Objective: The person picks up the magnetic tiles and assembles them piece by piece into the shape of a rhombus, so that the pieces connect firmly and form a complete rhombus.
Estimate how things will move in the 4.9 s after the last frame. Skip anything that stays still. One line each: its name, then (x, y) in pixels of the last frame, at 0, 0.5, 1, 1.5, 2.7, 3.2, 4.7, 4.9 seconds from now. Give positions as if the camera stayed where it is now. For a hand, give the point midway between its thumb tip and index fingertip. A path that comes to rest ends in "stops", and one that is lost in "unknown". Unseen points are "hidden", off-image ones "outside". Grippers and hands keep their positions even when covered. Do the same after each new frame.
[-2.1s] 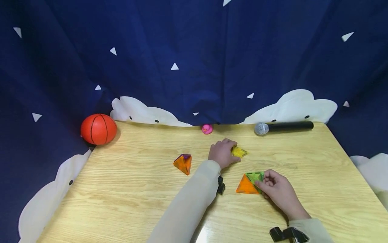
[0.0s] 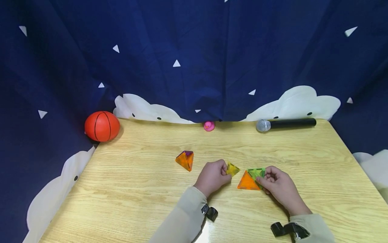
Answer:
yellow triangular magnetic tile: (232, 169) (239, 173) (241, 172) (245, 172) stops
left hand: (229, 175) (236, 180) (240, 180) (243, 178) (244, 176) (244, 174) (195, 150) (189, 150)

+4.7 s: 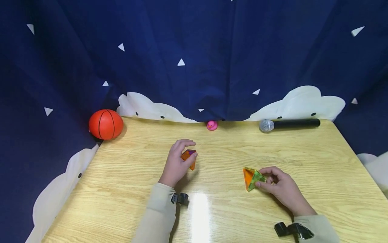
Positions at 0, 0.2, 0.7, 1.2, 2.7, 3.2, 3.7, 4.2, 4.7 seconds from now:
yellow triangular magnetic tile: (252, 171) (251, 171) (252, 171) (250, 169) (234, 165) hidden hidden hidden hidden
joined orange and green magnetic tiles: (253, 179) (252, 179) (253, 178) (251, 177) (234, 171) stops
orange and purple magnetic tile pyramid: (190, 159) (189, 158) (189, 159) (195, 162) (216, 171) (218, 172) stops
left hand: (198, 149) (193, 149) (191, 153) (195, 158) (216, 168) (214, 168) stops
right hand: (259, 177) (259, 176) (258, 176) (257, 175) (241, 169) stops

